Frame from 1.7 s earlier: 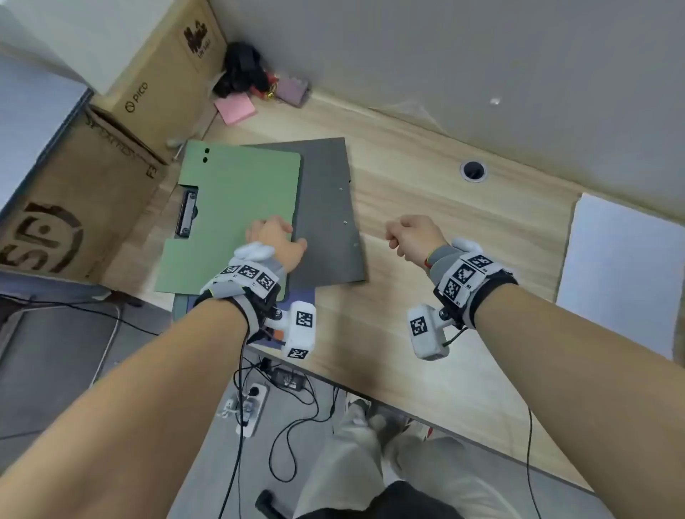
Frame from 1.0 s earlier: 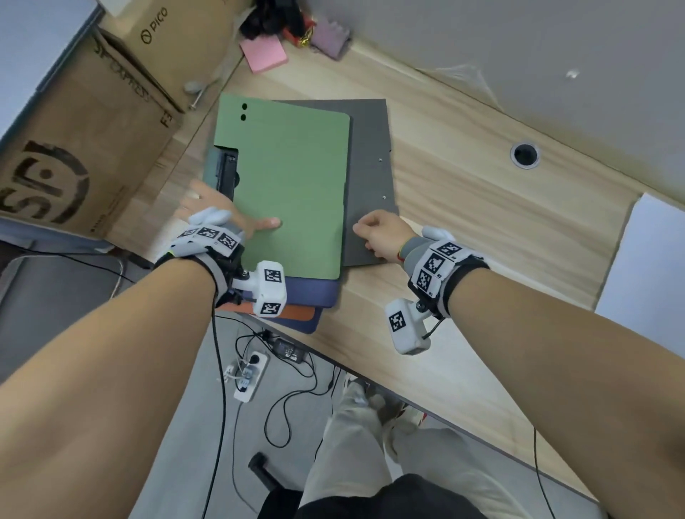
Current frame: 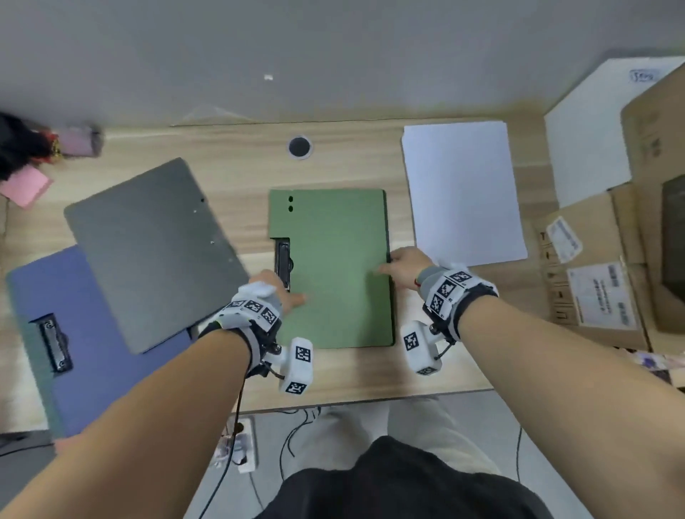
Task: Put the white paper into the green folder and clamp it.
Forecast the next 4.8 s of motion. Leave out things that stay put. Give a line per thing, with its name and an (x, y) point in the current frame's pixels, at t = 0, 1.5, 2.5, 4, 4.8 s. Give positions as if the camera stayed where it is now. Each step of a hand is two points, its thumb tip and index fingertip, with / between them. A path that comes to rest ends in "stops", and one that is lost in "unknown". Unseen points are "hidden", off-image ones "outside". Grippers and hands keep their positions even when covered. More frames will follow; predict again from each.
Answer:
green folder: (331, 268) (339, 255) (333, 266) (337, 269) (284, 312)
white paper sheet: (463, 193) (466, 166) (442, 242) (434, 230) (373, 274)
left hand: (308, 294)/(280, 297) (421, 210)/(427, 202) (335, 285)/(283, 251) (385, 199)/(315, 187) (196, 222)/(198, 189)
right hand: (378, 272)/(387, 273) (478, 187)/(509, 185) (471, 239)/(489, 243) (457, 221)/(470, 228) (396, 268)/(417, 264)

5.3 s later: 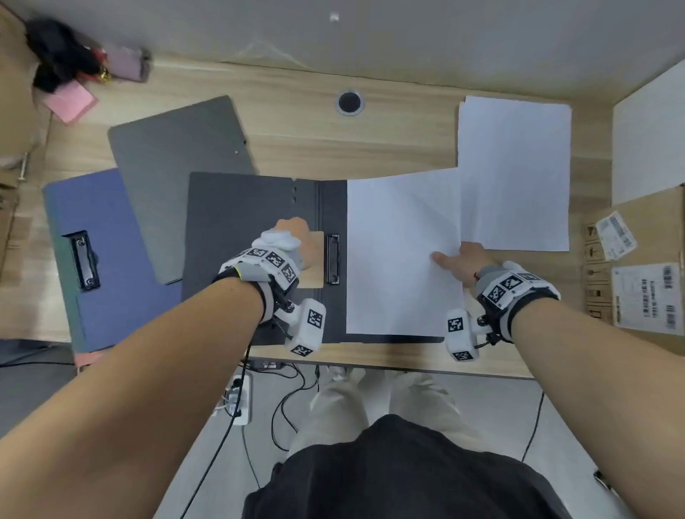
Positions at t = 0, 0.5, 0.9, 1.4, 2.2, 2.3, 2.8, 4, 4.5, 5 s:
green folder: (319, 257) (321, 256) (322, 254) (318, 255) (316, 256) (316, 255) (316, 256) (318, 256) (319, 260) (299, 260)
white paper sheet: (404, 255) (397, 252) (398, 249) (388, 253) (383, 256) (383, 256) (382, 256) stops
left hand: (310, 246)/(302, 250) (340, 253)/(317, 240) (334, 251)/(324, 240) (327, 252)/(323, 240) (335, 250)/(324, 239) (336, 250)/(323, 239) (339, 250)/(322, 237) (341, 253)/(326, 246) (261, 257)/(201, 241) (232, 164)/(209, 182)
right hand: (432, 251)/(451, 256) (425, 249)/(442, 254) (425, 248)/(440, 256) (414, 252)/(433, 261) (410, 253)/(430, 258) (410, 253)/(429, 259) (412, 252)/(430, 255) (422, 264)/(445, 277) (348, 240)/(356, 228) (337, 240)/(353, 238)

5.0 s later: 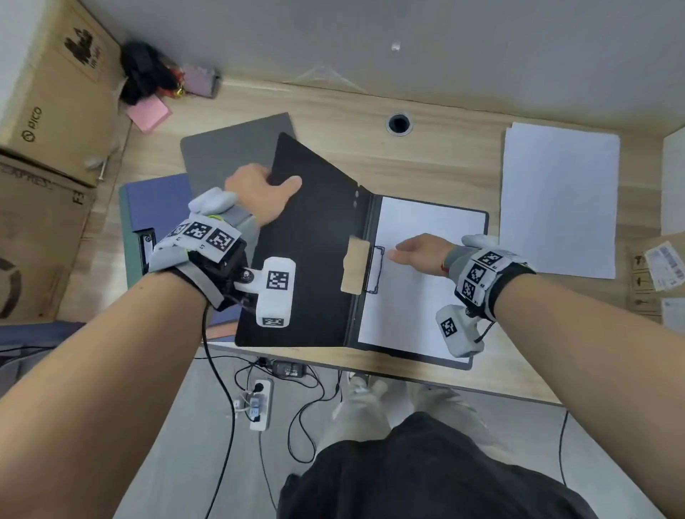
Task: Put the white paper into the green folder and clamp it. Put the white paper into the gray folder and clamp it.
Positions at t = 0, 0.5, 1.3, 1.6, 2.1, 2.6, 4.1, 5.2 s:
green folder: (353, 268) (422, 281) (407, 258) (387, 169) (401, 158) (399, 152) (408, 154) (408, 154)
gray folder: (236, 161) (236, 161) (236, 161) (236, 161) (236, 161) (236, 161) (256, 176) (428, 308)
left hand: (301, 176)/(276, 191) (422, 236)/(396, 219) (384, 198)/(369, 192) (333, 148)/(323, 158) (359, 206)/(321, 194) (352, 199)/(328, 180) (239, 182)/(223, 181) (390, 225)/(368, 228)
right hand: (387, 252)/(398, 251) (521, 198)/(484, 235) (468, 236)/(475, 238) (477, 202)/(491, 209) (472, 178)/(491, 159) (450, 179)/(466, 167) (318, 229)/(327, 221) (497, 281)/(499, 277)

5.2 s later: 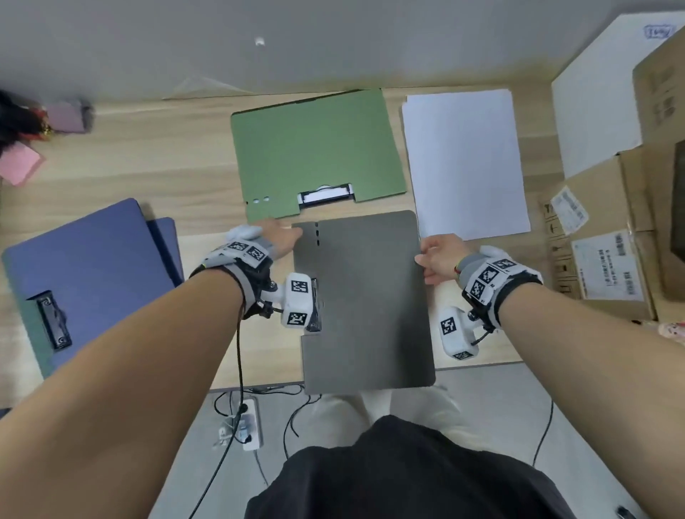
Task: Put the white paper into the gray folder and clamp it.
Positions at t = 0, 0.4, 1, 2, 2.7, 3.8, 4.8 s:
green folder: (318, 152) (318, 148) (283, 147) stops
white paper sheet: (466, 164) (466, 164) (466, 164) (459, 164) (458, 164) (455, 139) (464, 224)
left hand: (302, 230)/(284, 236) (275, 217)/(261, 204) (244, 215)/(223, 196) (446, 216)/(431, 212) (447, 196)/(431, 202) (429, 193)/(428, 188) (327, 272)/(313, 223)
right hand: (419, 261)/(419, 257) (387, 198)/(398, 179) (335, 193)/(348, 175) (471, 211)/(466, 194) (471, 207)/(468, 195) (479, 161)/(503, 157) (484, 235)/(503, 243)

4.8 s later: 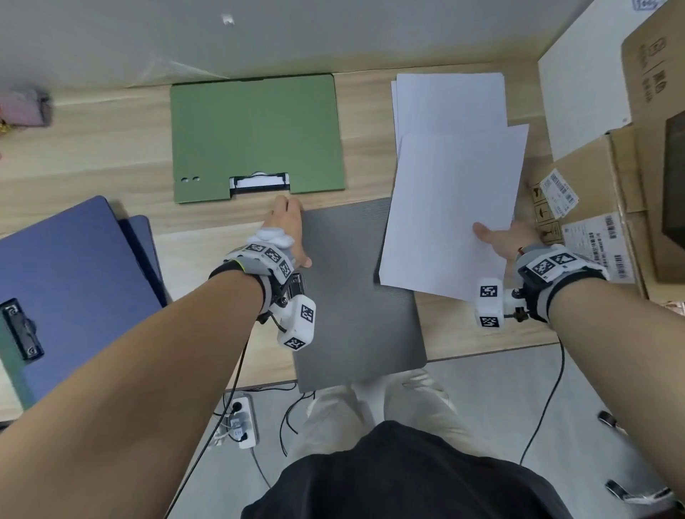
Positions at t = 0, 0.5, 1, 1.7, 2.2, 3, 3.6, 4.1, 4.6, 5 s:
gray folder: (353, 294) (358, 290) (366, 304) (343, 296) (295, 313) (289, 295) (275, 292) stops
white paper sheet: (452, 212) (449, 212) (418, 200) (390, 226) (361, 239) (379, 259) (353, 265) (348, 270) (343, 272) (342, 273)
left hand: (312, 267)/(296, 216) (317, 176)/(297, 206) (338, 224)/(322, 218) (350, 151)/(320, 197) (230, 177)/(251, 152) (319, 289)/(287, 273) (300, 281)/(273, 268) (296, 285)/(281, 272) stops
right hand: (473, 222)/(492, 229) (463, 218)/(476, 225) (441, 225)/(449, 226) (412, 230)/(429, 228) (398, 244)/(409, 240) (398, 260)/(419, 255) (366, 258)/(381, 252) (368, 262)/(381, 258) (362, 262)/(381, 260) (362, 262)/(383, 260)

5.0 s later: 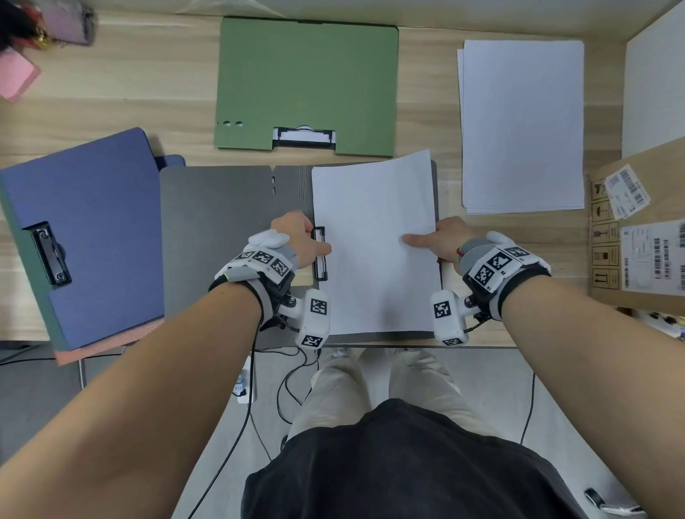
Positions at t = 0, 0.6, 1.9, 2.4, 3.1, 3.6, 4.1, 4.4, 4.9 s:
gray folder: (302, 254) (302, 254) (302, 252) (302, 256) (300, 256) (317, 266) (384, 251) (387, 254) (370, 205)
left hand: (332, 249)/(314, 234) (327, 247)/(308, 234) (330, 247)/(307, 232) (301, 236)/(282, 225) (203, 230)/(140, 228) (349, 170)/(293, 200) (357, 240)/(305, 226) (361, 218)/(328, 234) (314, 149)/(302, 138)
right hand: (401, 235)/(420, 237) (405, 234)/(423, 237) (417, 245)/(433, 248) (403, 226)/(411, 223) (329, 243)/(339, 236) (343, 176)/(346, 198) (433, 206)/(439, 212) (426, 219)/(434, 224) (425, 168)/(438, 164)

